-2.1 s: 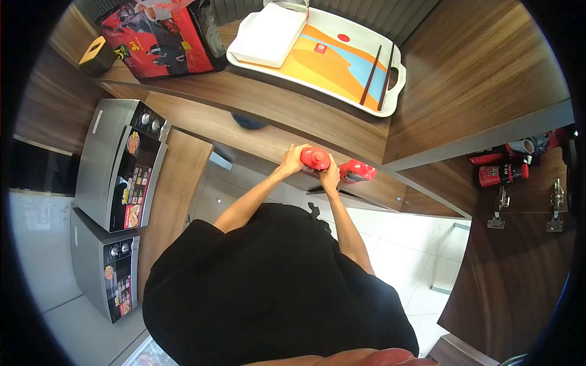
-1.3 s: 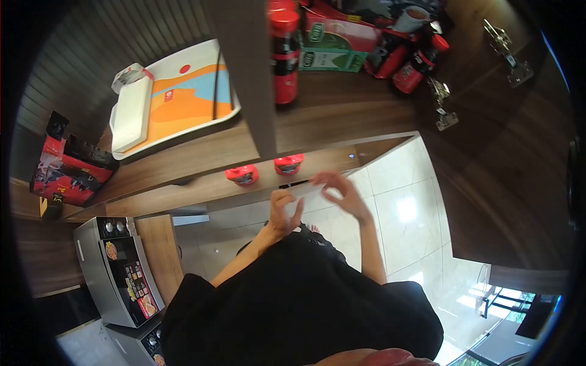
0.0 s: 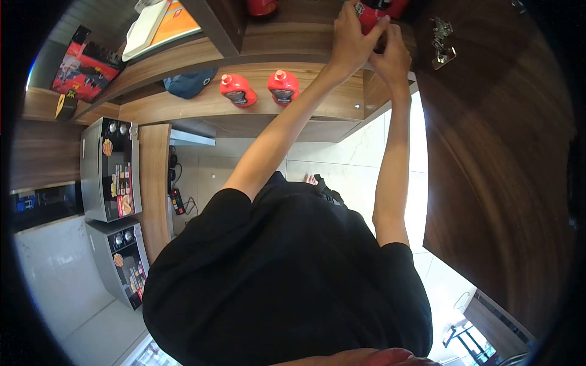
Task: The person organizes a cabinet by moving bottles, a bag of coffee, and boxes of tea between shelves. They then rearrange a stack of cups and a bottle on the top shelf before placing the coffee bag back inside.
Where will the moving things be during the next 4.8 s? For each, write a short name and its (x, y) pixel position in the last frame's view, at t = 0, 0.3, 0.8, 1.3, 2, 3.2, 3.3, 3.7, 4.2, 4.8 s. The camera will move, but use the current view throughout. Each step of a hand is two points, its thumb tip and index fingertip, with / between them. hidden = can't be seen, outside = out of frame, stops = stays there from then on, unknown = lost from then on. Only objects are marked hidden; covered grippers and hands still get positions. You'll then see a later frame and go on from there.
small dark sauce bottle with red cap: (374, 18) (370, 47) (250, 135) (195, 102) (199, 95) stops
soy sauce bottle with red cap and label: (262, 6) hidden hidden hidden hidden outside outside (197, 92) (166, 151) (142, 172)
left hand: (386, 17)/(365, 2) (366, 84)/(341, 46) (260, 147)/(247, 134) (209, 105)/(195, 104) (209, 104)/(189, 102) (275, 11)/outside outside (235, 112)/(208, 97) (180, 151)/(168, 151) (147, 166)/(141, 169)
right hand: (365, 42)/(379, 20) (351, 86)/(359, 59) (263, 161)/(255, 139) (217, 133)/(216, 122) (234, 128)/(236, 117) (265, 25)/outside (265, 29)/outside (237, 132)/(224, 87) (185, 162)/(170, 143) (152, 176)/(145, 161)

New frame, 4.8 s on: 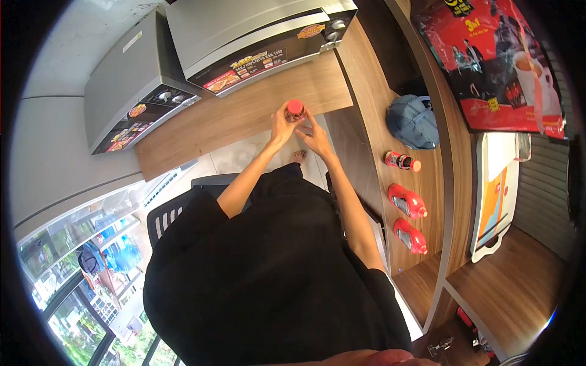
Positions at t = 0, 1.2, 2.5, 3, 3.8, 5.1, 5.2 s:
soy sauce bottle with red cap and label: (294, 112) (280, 94) stops
red and black G7 coffee bag: hidden hidden (497, 337) (481, 350) outside (508, 235) (506, 229)
left hand: (306, 118)/(296, 104) (374, 188)/(376, 178) (484, 332)/(516, 310) (480, 333)/(496, 333) outside (491, 215)/(506, 185) (487, 210)/(500, 174)
right hand: (295, 132)/(308, 105) (372, 196)/(381, 193) (482, 337)/(487, 346) (471, 342)/(473, 354) outside (479, 257)/(490, 261) (477, 254)/(489, 259)

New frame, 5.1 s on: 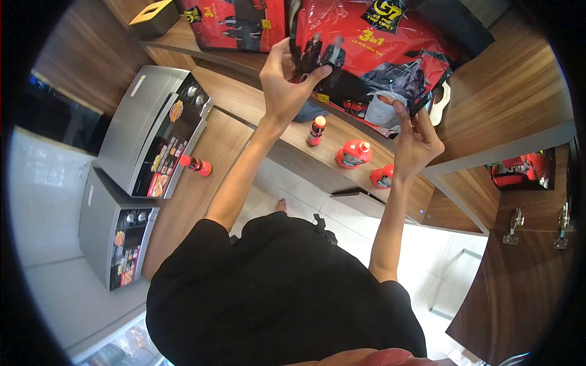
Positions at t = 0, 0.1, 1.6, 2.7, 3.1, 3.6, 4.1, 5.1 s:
red and black G7 coffee bag: (375, 55) (369, 57) (305, 115) (229, 122) (215, 131) stops
red Cozy tea box: (510, 152) (510, 152) (510, 152) (510, 152) (510, 152) (510, 152) (510, 152) (508, 189)
left hand: (331, 69)/(301, 40) (325, 71)/(295, 44) (293, 137)/(249, 109) (229, 135)/(203, 135) (251, 153)/(235, 151) (392, 219)/(400, 209) (493, 183)/(499, 150) (483, 212)/(498, 181)
right hand: (399, 108)/(415, 96) (396, 109)/(413, 97) (329, 153)/(357, 126) (245, 130)/(253, 119) (251, 156)/(255, 133) (364, 217)/(371, 207) (501, 200)/(510, 195) (495, 212)/(502, 208)

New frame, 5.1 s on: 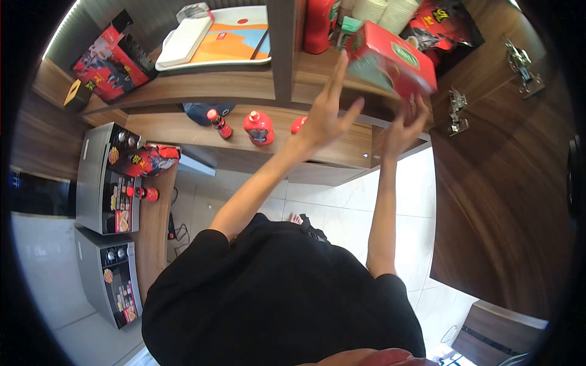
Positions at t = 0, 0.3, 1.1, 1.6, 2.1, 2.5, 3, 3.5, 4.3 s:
red Cozy tea box: (392, 62) (363, 170) (336, 147) stops
green Cozy tea box: (349, 31) (349, 31) (349, 31) (349, 31) (369, 43) (373, 54) (373, 144) (314, 183) (196, 143)
left hand: (362, 103)/(344, 55) (330, 199)/(326, 164) (324, 159)/(314, 144) (368, 115)/(365, 90) (366, 66)/(334, 42) (359, 70)/(337, 46) (340, 172)/(331, 141) (304, 184)/(295, 172) (189, 147)/(184, 149)
right hand: (404, 102)/(414, 93) (365, 195)/(389, 185) (342, 167)/(357, 153) (379, 140)/(387, 134) (377, 66)/(400, 54) (383, 75)/(401, 65) (378, 172)/(398, 167) (322, 207)/(335, 200) (206, 156)/(213, 141)

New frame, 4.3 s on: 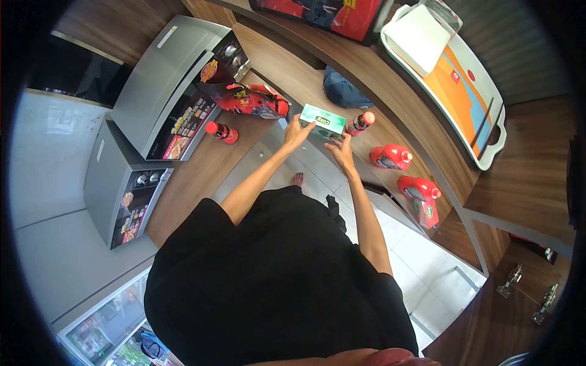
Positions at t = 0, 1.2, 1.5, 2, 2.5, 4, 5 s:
green Cozy tea box: (322, 123) (328, 107) stops
opened red and black G7 coffee bag: (539, 226) (539, 226) (539, 226) (539, 226) (540, 222) (525, 214) (506, 257)
left hand: (315, 123)/(303, 116) (346, 210)/(348, 204) (436, 269)/(446, 271) (502, 240)/(511, 225) (510, 235)/(529, 201) (502, 199)/(510, 180) (481, 269)/(494, 236)
right hand: (325, 144)/(340, 132) (362, 215)/(364, 208) (445, 266)/(454, 264) (513, 229)/(520, 240) (515, 242)/(524, 237) (525, 254)/(523, 238) (504, 275)/(509, 258)

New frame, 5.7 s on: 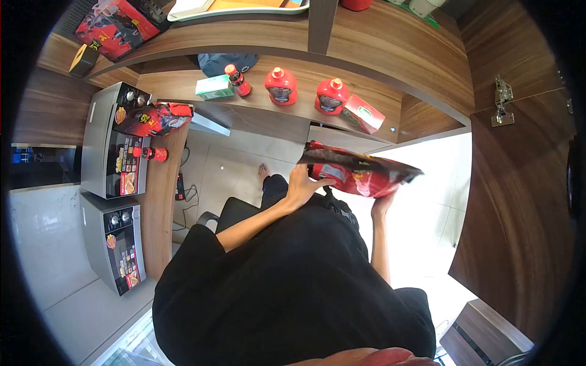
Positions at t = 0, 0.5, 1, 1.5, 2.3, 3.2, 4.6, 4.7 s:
opened red and black G7 coffee bag: (359, 171) (344, 143) (349, 122) (358, 109) (363, 98) stops
stacked paper cups in plastic bag: (421, 7) (421, 7) (421, 7) (421, 7) (421, 7) outside (370, 150) (377, 140)
left hand: (334, 181)/(317, 162) (321, 151)/(303, 137) (324, 125)/(319, 114) (333, 116)/(321, 101) (418, 59)/(417, 39) (416, 11)/outside (351, 166)/(344, 144) (359, 150)/(351, 129)
right hand: (396, 185)/(391, 175) (344, 173)/(349, 154) (355, 142)/(361, 130) (371, 122)/(380, 111) (438, 75)/(441, 67) (420, 8)/(439, 11) (359, 168)/(366, 158) (366, 155)/(372, 148)

